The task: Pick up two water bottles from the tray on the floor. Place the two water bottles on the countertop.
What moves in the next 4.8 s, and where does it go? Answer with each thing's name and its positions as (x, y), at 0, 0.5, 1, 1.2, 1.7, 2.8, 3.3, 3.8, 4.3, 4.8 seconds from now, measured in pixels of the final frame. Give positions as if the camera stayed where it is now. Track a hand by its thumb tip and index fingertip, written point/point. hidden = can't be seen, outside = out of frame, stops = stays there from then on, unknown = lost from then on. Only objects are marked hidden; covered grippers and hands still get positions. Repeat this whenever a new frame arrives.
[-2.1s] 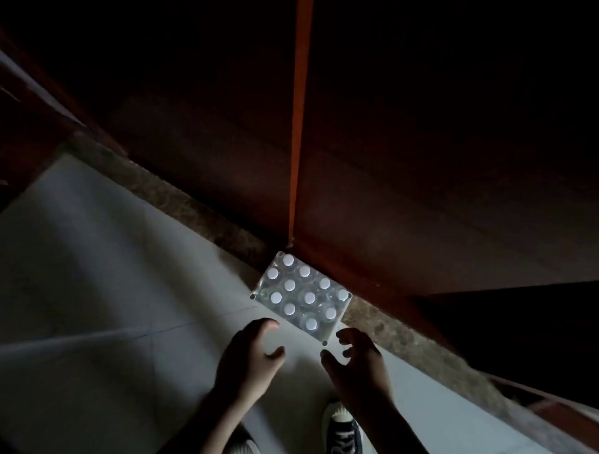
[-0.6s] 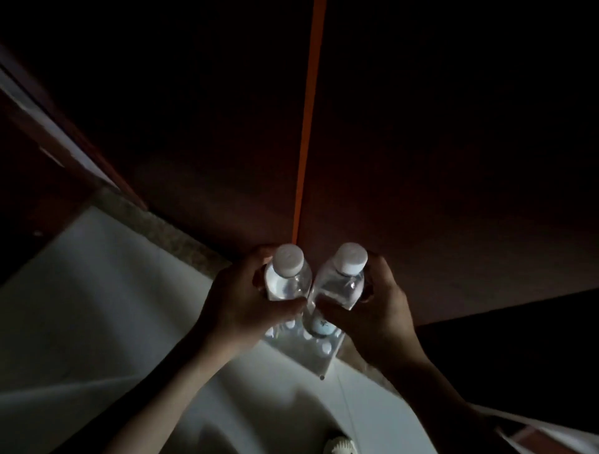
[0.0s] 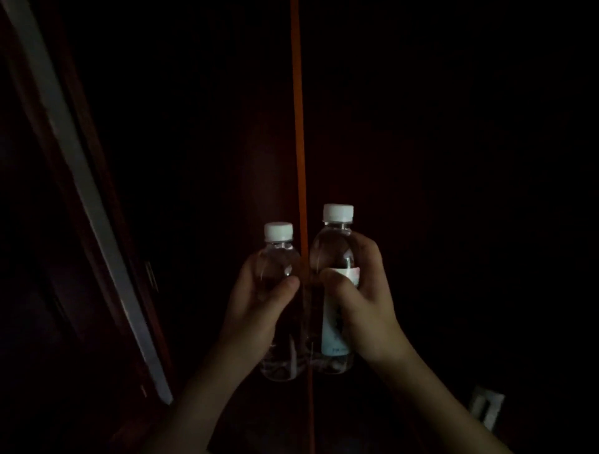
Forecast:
clear water bottle with white cap: (280, 304) (283, 249) outside hidden hidden hidden hidden hidden hidden hidden
clear water bottle with white cap: (334, 291) (379, 253) hidden hidden hidden hidden hidden hidden hidden hidden
left hand: (300, 286)/(287, 250) (283, 239)/(291, 186) unknown
right hand: (325, 278)/(333, 239) (349, 232)/(381, 187) unknown

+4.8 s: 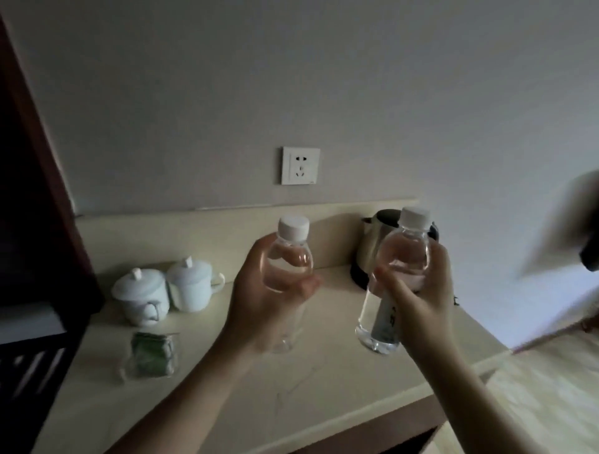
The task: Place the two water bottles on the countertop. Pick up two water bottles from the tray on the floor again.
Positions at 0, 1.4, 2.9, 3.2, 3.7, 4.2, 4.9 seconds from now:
clear water bottle with white cap: (286, 284) (289, 311) (270, 255) (269, 254) (286, 252) hidden hidden
clear water bottle with white cap: (396, 283) (331, 295) (297, 250) (297, 249) (308, 247) hidden hidden
left hand: (318, 278)/(302, 247) (309, 332)/(288, 308) (278, 278)/(267, 263) (278, 279)/(264, 264) (291, 292)/(271, 274) unknown
right hand: (378, 270)/(399, 241) (322, 325)/(328, 296) (289, 274)/(300, 266) (288, 272)/(299, 266) (309, 262)/(318, 257) outside unknown

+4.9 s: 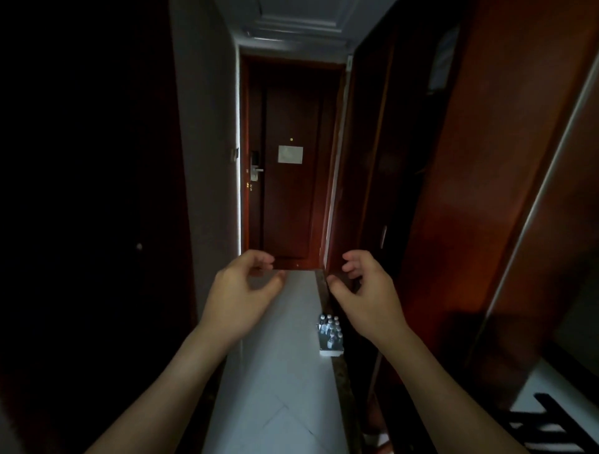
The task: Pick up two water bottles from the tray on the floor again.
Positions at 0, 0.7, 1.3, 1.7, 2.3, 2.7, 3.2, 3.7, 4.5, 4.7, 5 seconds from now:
clear water bottle with white cap: hidden hidden hidden hidden hidden (324, 309) (324, 309) (324, 309) (322, 324) (321, 324) (325, 312)
clear water bottle with white cap: hidden hidden (331, 338) (331, 338) (331, 338) (331, 338) (331, 338) (331, 338) (331, 340) (331, 342) (332, 324)
left hand: (281, 274)/(275, 263) (298, 208)/(296, 199) (282, 187)/(279, 182) (301, 188)/(300, 184) (330, 187)/(329, 184) (349, 188)/(350, 184) (351, 208)/(354, 207) (335, 272)/(338, 270) (322, 326)/(324, 321) (322, 327)/(323, 323) (326, 314)/(327, 309)
right hand: (329, 278)/(340, 255) (314, 211)/(320, 203) (293, 184)/(299, 182) (310, 186)/(314, 182) (332, 186)/(336, 183) (354, 187)/(361, 186) (360, 210)/(366, 210) (350, 274)/(353, 272) (326, 337)/(335, 339) (327, 338)/(334, 341) (328, 321)/(335, 323)

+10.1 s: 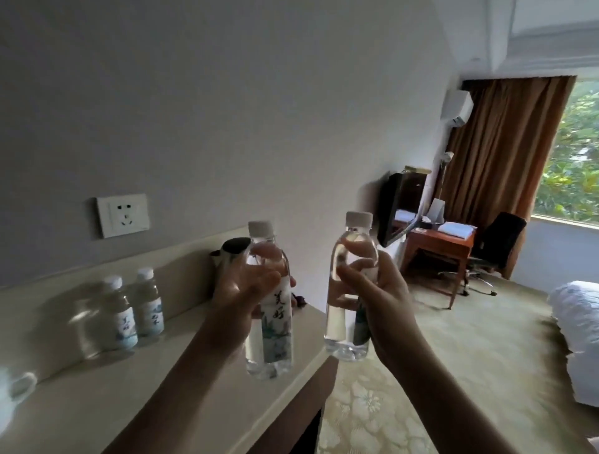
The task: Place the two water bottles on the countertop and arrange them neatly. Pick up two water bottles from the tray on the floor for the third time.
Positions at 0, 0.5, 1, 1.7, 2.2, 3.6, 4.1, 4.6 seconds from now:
clear water bottle with white cap: (268, 301) (166, 338) (144, 391) (89, 358) (72, 339) (109, 324) hidden hidden
clear water bottle with white cap: (352, 288) (227, 300) (210, 336) (198, 305) (180, 289) (187, 274) hidden hidden
left hand: (280, 277)/(282, 263) (183, 333)/(157, 316) (172, 398)/(140, 387) (123, 382)/(88, 382) (96, 369)/(75, 360) outside unknown
right hand: (340, 271)/(347, 251) (201, 321)/(211, 292) (187, 380)/(196, 340) (191, 346)/(198, 325) (176, 324)/(182, 302) (125, 285)/(129, 273) unknown

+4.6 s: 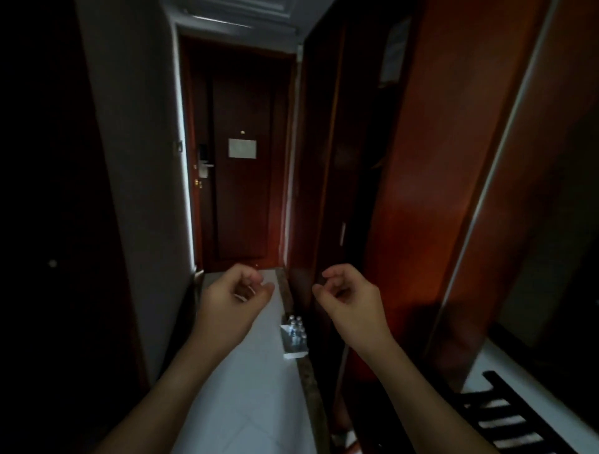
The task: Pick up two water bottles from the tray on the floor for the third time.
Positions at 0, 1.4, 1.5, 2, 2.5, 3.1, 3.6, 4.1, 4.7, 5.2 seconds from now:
clear water bottle with white cap: hidden hidden hidden hidden (290, 314) (290, 314) (290, 314) (288, 329) (294, 285) (299, 232)
clear water bottle with white cap: hidden hidden hidden hidden (292, 320) (292, 320) (292, 320) (290, 336) (297, 293) (311, 211)
left hand: (269, 286)/(262, 285) (243, 195)/(241, 193) (248, 197)/(247, 196) (274, 191)/(273, 188) (283, 203)/(282, 201) (294, 252)/(295, 250) (289, 310)/(293, 308) (289, 330)/(292, 326) (293, 287)/(297, 284) unknown
right hand: (314, 288)/(320, 281) (254, 189)/(255, 187) (259, 191)/(260, 187) (276, 186)/(278, 185) (289, 195)/(293, 199) (299, 254)/(300, 253) (289, 313)/(293, 315) (287, 332)/(295, 335) (292, 291)/(298, 292) (307, 206)/(314, 208)

